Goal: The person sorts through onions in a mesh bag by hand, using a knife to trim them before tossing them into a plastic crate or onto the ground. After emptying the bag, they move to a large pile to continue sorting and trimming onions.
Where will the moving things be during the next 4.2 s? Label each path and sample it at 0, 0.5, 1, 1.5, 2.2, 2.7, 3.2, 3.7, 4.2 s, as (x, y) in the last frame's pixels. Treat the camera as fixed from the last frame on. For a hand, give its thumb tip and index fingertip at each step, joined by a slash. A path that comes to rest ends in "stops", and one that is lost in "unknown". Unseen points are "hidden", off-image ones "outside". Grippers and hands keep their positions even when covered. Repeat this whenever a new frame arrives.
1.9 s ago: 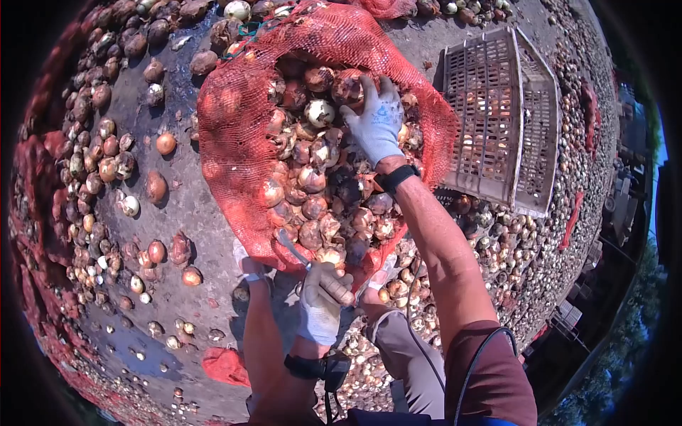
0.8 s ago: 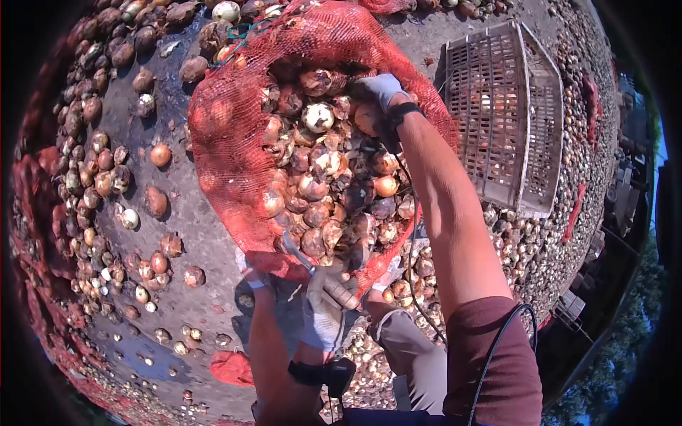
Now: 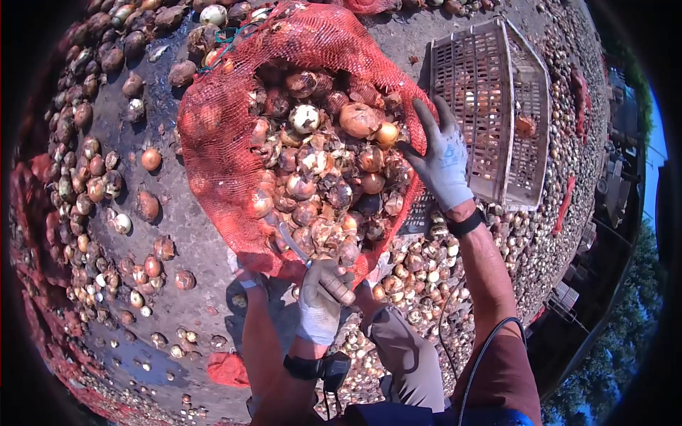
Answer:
curved knife with wooden handle: (313, 267) (315, 270) (306, 269) (296, 265) (296, 265) (295, 262) (294, 266) (281, 266) (287, 270)
large reddish-brown onion: (359, 119) (488, 137) hidden hidden hidden hidden hidden hidden hidden
brown onion with white patch: hidden hidden hidden hidden (305, 106) (520, 91) hidden hidden hidden
left hand: (308, 271)/(332, 266) (306, 276)/(335, 268) (304, 271)/(328, 269) (294, 264)/(318, 264) (294, 265)/(317, 264) (295, 263)/(320, 265) (289, 262)/(317, 267) (281, 267)/(307, 271) (288, 269)/(308, 271)
right hand: (405, 146)/(419, 100) (465, 146)/(500, 129) (290, 103)/(298, 77) (299, 69)/(325, 51) (292, 119)/(322, 84) (444, 97)/(465, 68) (285, 51)/(288, 31) (301, 90)/(293, 72) (292, 74)/(293, 60)

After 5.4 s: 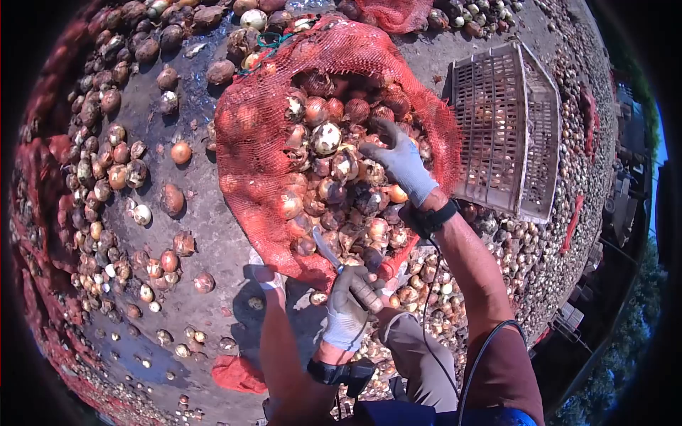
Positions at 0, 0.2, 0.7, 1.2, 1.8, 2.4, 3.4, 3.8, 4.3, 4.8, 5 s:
curved knife with wooden handle: (342, 271) (338, 271) (336, 273) (330, 270) (334, 270) (335, 269) (324, 274) (307, 275) (304, 273) (306, 271) (309, 270)
open red mesh bag of onions: (335, 149) (335, 149) (335, 149) (335, 149) (335, 149) (335, 149) (329, 152) (314, 153) (306, 153) (317, 149) (317, 149)
smooth red-orange onion: (315, 111) (313, 110) (446, 116) hidden hidden hidden hidden hidden hidden hidden hidden
mottled brown onion: (294, 105) (294, 105) (294, 105) (295, 102) (522, 155) hidden hidden hidden hidden hidden hidden
left hand: (343, 270)/(363, 273) (338, 272)/(360, 274) (338, 272)/(358, 274) (333, 271)/(353, 271) (335, 270)/(354, 272) (338, 264)/(357, 270) (325, 273)/(344, 275) (312, 273)/(332, 275) (307, 272)/(328, 274) (308, 267)/(327, 266) (311, 270)/(332, 271)
right hand: (368, 143)/(380, 117) (305, 120)/(310, 97) (449, 128)/(463, 108) (283, 120)/(307, 85) (528, 158)/(536, 151) (273, 139)/(280, 120) (211, 162)/(244, 141) (214, 159)/(209, 142) (210, 125)/(207, 95) (295, 136)/(286, 100) (252, 128)/(262, 90)

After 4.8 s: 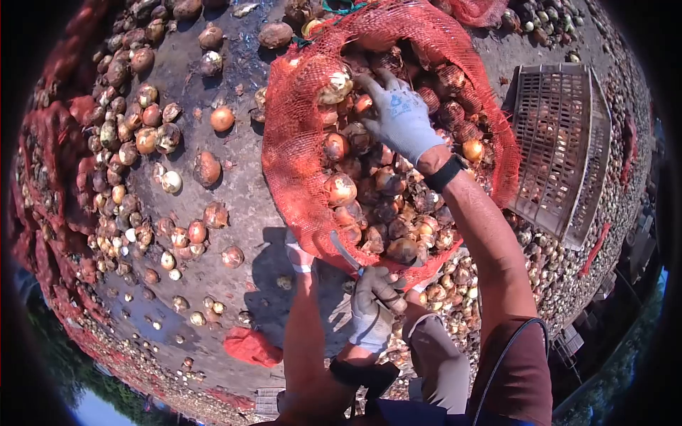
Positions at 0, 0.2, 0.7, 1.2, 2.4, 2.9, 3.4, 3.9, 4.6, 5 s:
curved knife with wooden handle: (361, 273) (364, 272) (363, 271) (364, 273) (362, 281) (354, 282) (342, 278) (341, 279) (353, 278) (360, 279)
pale peeling onion: (334, 83) (333, 86) (343, 89) (354, 96) (588, 167) stops
left hand: (365, 270)/(383, 269) (367, 274)/(387, 275) (369, 271)/(384, 274) (369, 274)/(386, 275) (372, 284)/(385, 285) (357, 282)/(376, 282) (351, 280)/(369, 281) (345, 283)/(363, 278) (360, 280)/(377, 279) (367, 281)/(382, 280)
right hand: (367, 121)/(361, 78) (315, 104)/(329, 62) (341, 126)/(328, 97) (347, 108)/(370, 77) (211, 122)/(254, 97) (318, 121)/(315, 96) (366, 233)/(354, 209) (299, 139)/(316, 119) (500, 184)/(506, 163) (411, 135)/(411, 108)

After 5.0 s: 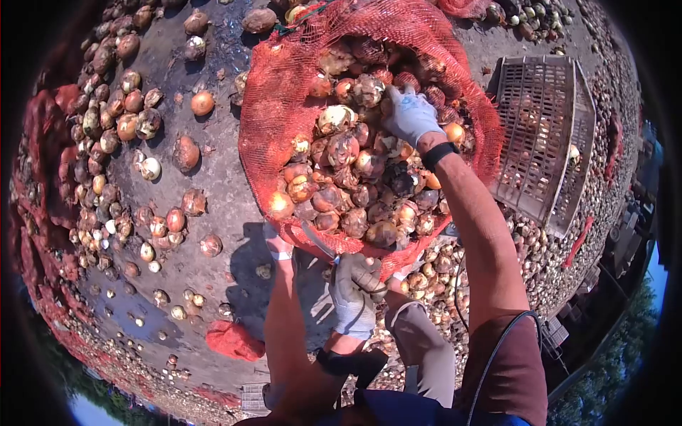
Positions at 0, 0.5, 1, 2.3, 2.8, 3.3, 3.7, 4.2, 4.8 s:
curved knife with wooden handle: (339, 260) (345, 264) (312, 270) (306, 278) (310, 282) (313, 284) (300, 281) (276, 281) (299, 278)
dark brown onion: (397, 104) (528, 154) hidden hidden hidden hidden hidden hidden hidden
large dusky brown onion: hidden hidden hidden hidden (355, 218) (367, 253) hidden hidden hidden
dark rotten onion: hidden hidden hidden hidden hidden (339, 241) (338, 216) (336, 197) (468, 229)
left hand: (345, 261)/(361, 260) (346, 263)/(368, 265) (319, 269)/(339, 269) (309, 278)/(331, 275) (310, 281)/(333, 277) (314, 285)/(337, 279) (299, 281)/(324, 275) (278, 286)/(304, 273) (304, 280)/(325, 270)
right hand: (390, 116)/(391, 91) (513, 149)/(542, 136) (290, 214)/(273, 209) (302, 214)/(302, 209) (359, 232)/(354, 199) (415, 222)/(406, 196) (330, 204)/(331, 196) (330, 204)/(336, 192) (462, 226)/(488, 202)

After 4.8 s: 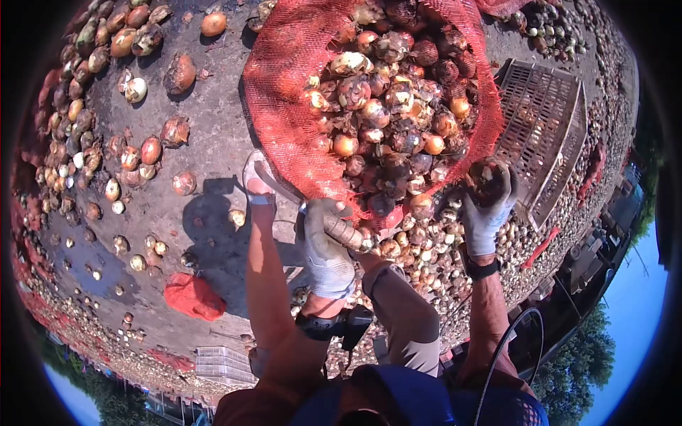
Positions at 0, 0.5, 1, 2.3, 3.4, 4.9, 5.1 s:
curved knife with wooden handle: (306, 208) (323, 208) (319, 211) (331, 215) (341, 235) (323, 216) (306, 214)
dark rotten onion: (487, 181) (508, 76) hidden hidden hidden hidden hidden
large orange-brown onion: hidden hidden hidden (329, 121) (529, 171) hidden hidden
grey-brown flaky onion: hidden hidden hidden hidden (333, 125) (317, 115) (306, 107)
left hand: (315, 209)/(335, 204) (326, 208)/(350, 211) (330, 211)/(347, 213) (335, 214)/(357, 216) (353, 245)/(370, 248) (327, 218)/(348, 221) (315, 216)/(327, 216)
right hand: (467, 185)/(499, 165) (333, 117)/(329, 93) (349, 181)/(355, 169) (332, 98)/(362, 70) (506, 166)/(546, 179) (298, 124)/(319, 99) (274, 115)/(296, 94)

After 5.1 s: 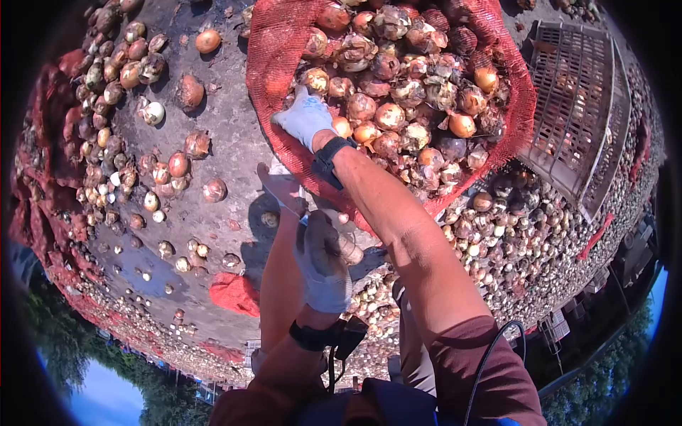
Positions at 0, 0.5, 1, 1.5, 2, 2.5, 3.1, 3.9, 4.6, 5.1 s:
curved knife with wooden handle: (306, 220) (329, 215) (354, 217) (352, 218) (366, 219) (371, 221) (369, 221) (375, 214) (371, 212) (383, 208)
grey-brown flaky onion: (295, 106) (421, 137) (634, 180) hidden hidden hidden hidden hidden hidden hidden
dark purple onion: (453, 149) (453, 149) (453, 149) (447, 149) (616, 188) hidden hidden hidden hidden hidden
large pink-orange onion: hidden hidden hidden hidden hidden hidden hidden (422, 122) (417, 121) (588, 170)
clump of onion skins: hidden hidden hidden hidden hidden (444, 133) (257, 138) (252, 140) stops
left hand: (314, 222)/(332, 221) (336, 217)/(363, 228) (361, 225)/(382, 226) (360, 222)/(377, 222) (379, 223)/(393, 228) (376, 218)/(397, 230) (378, 223)/(393, 228) (382, 214)/(401, 228) (377, 217)/(393, 215) (388, 208)/(406, 214)
right hand: (277, 118)/(300, 92) (426, 127)/(402, 107) (609, 177)/(617, 171) (438, 134)/(467, 138) (602, 180)/(623, 189) (445, 133)/(457, 135) (432, 130)/(444, 121) (438, 111)/(429, 117) (408, 113)/(419, 112) (595, 206)/(591, 175)

